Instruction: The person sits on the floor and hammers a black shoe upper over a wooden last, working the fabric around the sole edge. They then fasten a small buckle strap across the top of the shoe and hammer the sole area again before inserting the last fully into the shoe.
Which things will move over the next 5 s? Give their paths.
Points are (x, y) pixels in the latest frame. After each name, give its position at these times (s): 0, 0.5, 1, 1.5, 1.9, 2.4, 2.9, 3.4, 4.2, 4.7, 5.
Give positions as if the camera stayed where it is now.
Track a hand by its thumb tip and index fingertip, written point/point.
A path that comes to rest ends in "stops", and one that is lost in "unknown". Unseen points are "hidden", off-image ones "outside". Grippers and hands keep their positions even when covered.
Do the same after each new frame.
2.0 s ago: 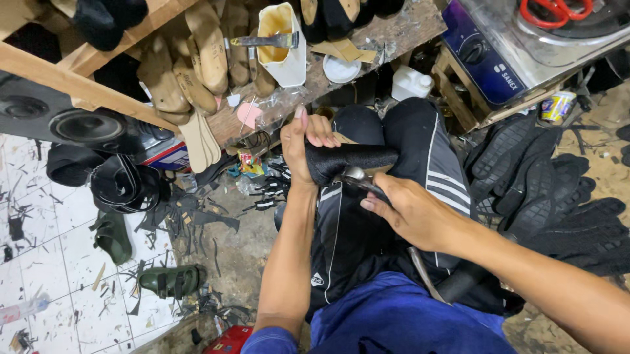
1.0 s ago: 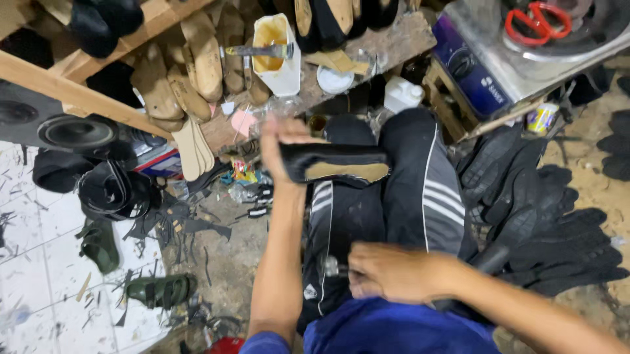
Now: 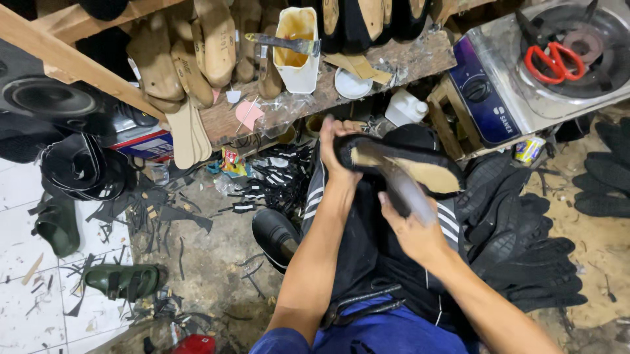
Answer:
black shoe on a wooden last: (402, 164) (404, 159) (396, 167) (398, 167) (398, 156) (397, 172) (399, 174) (382, 202) (376, 199) (376, 202) (378, 206)
curved metal hammer with black handle: (406, 192) (393, 175) (473, 205) (499, 223) (451, 145) (517, 179) (470, 180) (607, 233) (525, 216) (505, 210) (511, 231)
left hand: (328, 118)/(339, 138) (328, 120)/(341, 136) (332, 120)/(345, 138) (329, 121)/(343, 139) (357, 136)/(351, 121) (411, 180)/(422, 125) (408, 179)/(416, 134) (408, 191)/(414, 149) (400, 185)/(405, 144) stops
right hand: (393, 200)/(392, 193) (399, 197)/(409, 185) (414, 209)/(421, 199) (422, 202)/(432, 180) (432, 164)/(439, 150) (480, 195)/(483, 199) (451, 200)/(454, 188) (519, 240)/(530, 222) (470, 217)/(473, 200) (441, 203)/(454, 185) (441, 213)/(450, 206)

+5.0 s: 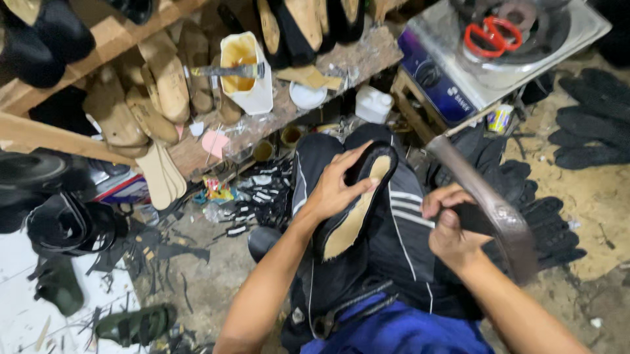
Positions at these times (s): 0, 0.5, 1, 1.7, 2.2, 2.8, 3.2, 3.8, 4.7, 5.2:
black shoe on a wooden last: (357, 206) (353, 204) (359, 206) (349, 161) (350, 158) (324, 164) (316, 189) (310, 202) (271, 205) (314, 219)
curved metal hammer with black handle: (484, 206) (413, 181) (470, 202) (460, 178) (456, 169) (468, 208) (434, 252) (405, 182) (351, 215) (402, 321)
left hand: (374, 184)/(368, 143) (374, 184)/(368, 143) (379, 185)/(370, 143) (373, 182)/(396, 134) (368, 177)/(386, 129) (352, 179)/(329, 130) (361, 203)/(302, 146) (339, 225)/(297, 172) (201, 212)/(223, 202) (302, 255)/(302, 221)
right hand: (416, 202)/(424, 193) (405, 199)/(414, 193) (418, 194)/(419, 187) (431, 195)/(435, 180) (429, 184)/(425, 201) (444, 212)/(445, 209) (442, 238)/(451, 219) (435, 193)/(428, 215) (371, 233)/(373, 234) (432, 249)/(434, 240)

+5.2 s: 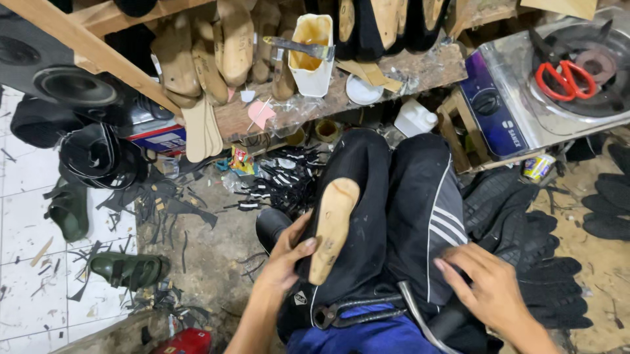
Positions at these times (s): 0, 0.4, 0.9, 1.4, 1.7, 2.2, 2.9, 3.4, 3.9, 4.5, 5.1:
black shoe on a wooden last: (337, 211) (390, 215) (407, 229) (363, 250) stops
small black buckle strap: hidden hidden hidden hidden hidden hidden hidden hidden (308, 172) (355, 189) (387, 205)
left hand: (315, 243)/(321, 211) (332, 189)/(348, 166) (353, 181)/(379, 167) (365, 191)/(358, 174) (329, 185)/(335, 177) (313, 198)/(313, 192) (316, 189)/(313, 181) (335, 177)/(336, 172) (304, 181)/(303, 173) (339, 192)/(342, 180) (353, 204)/(364, 186)
right hand: (444, 273)/(448, 265) (428, 234)/(377, 240) (413, 252)/(379, 264) (376, 310)/(388, 245) (398, 283)/(409, 235) (444, 223)/(445, 205) (453, 229)/(453, 217) (467, 240)/(466, 230) (419, 214)/(415, 203) (406, 195)/(413, 177) (405, 205)/(394, 192)

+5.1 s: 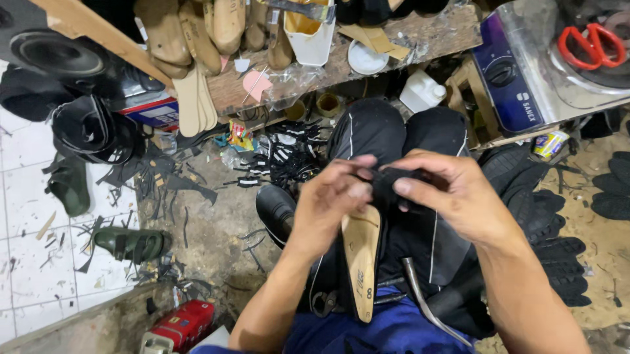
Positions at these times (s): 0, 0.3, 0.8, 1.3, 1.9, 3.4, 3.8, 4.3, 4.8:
small black buckle strap: (388, 183) (371, 175) (375, 192) (364, 196) (369, 214) (363, 201) (360, 203) (367, 211) (368, 213)
left hand: (352, 182)/(364, 163) (334, 171)/(337, 165) (339, 193)/(341, 183) (331, 192)/(334, 193) (334, 209)/(328, 179) (327, 196)/(328, 196) (327, 198)/(326, 197) (332, 206)/(330, 201) (331, 210)/(331, 205)
right hand: (406, 184)/(396, 169) (460, 152)/(410, 141) (412, 195)/(407, 200) (395, 197)/(394, 202) (405, 209)/(412, 207) (396, 199)/(392, 200) (387, 204)/(390, 208) (400, 212)/(403, 209) (399, 214)/(406, 212)

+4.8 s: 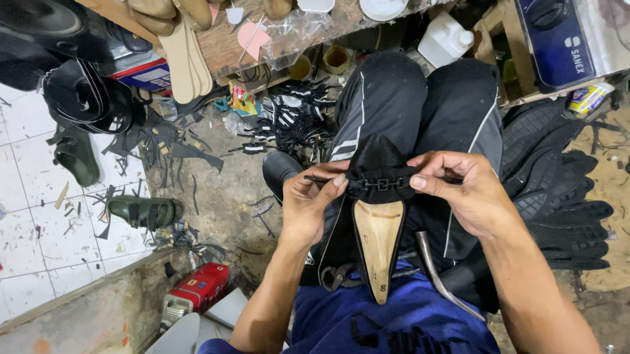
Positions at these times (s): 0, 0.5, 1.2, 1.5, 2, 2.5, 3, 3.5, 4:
small black buckle strap: (381, 184) (381, 182) (380, 170) (383, 166) (380, 147) (377, 165) (376, 173) (379, 181) (382, 177)
left hand: (341, 181)/(341, 176) (340, 177)/(339, 172) (343, 170)/(344, 166) (344, 166)/(330, 136) (356, 150)/(351, 122) (338, 166)/(338, 165) (342, 173)/(342, 173) (339, 180)/(339, 176) (342, 175)/(342, 171)
right hand: (415, 185)/(422, 182) (414, 180)/(419, 178) (414, 165)/(416, 168) (414, 167)/(423, 161) (411, 157)/(409, 148) (414, 166)/(413, 166) (410, 173)/(410, 176) (414, 181)/(417, 179) (419, 178)/(423, 174)

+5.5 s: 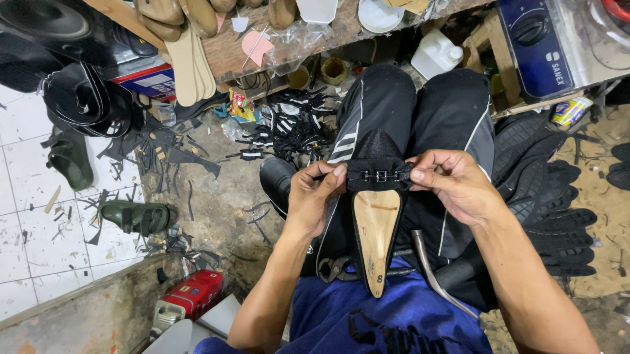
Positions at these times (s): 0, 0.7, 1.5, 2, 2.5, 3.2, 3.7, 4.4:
black shoe on a wooden last: (376, 211) (376, 211) (380, 208) (374, 214) (355, 220) (349, 222) (348, 225) (385, 204)
small black buckle strap: (379, 176) (381, 176) (383, 171) (376, 181) (353, 200) (344, 210) (335, 219) (388, 174)
left hand: (341, 170)/(339, 176) (342, 170)/(342, 176) (342, 166)/(344, 172) (339, 171)/(339, 177) (322, 177)/(331, 181) (341, 178)/(352, 171) (359, 173)/(375, 173) (359, 159)/(361, 166)
right hand: (416, 173)/(417, 173) (418, 174)/(419, 171) (419, 169)/(420, 169) (415, 183)/(425, 185) (407, 213)/(411, 217) (385, 222)/(385, 216) (371, 242)/(348, 167) (412, 143)/(399, 125)

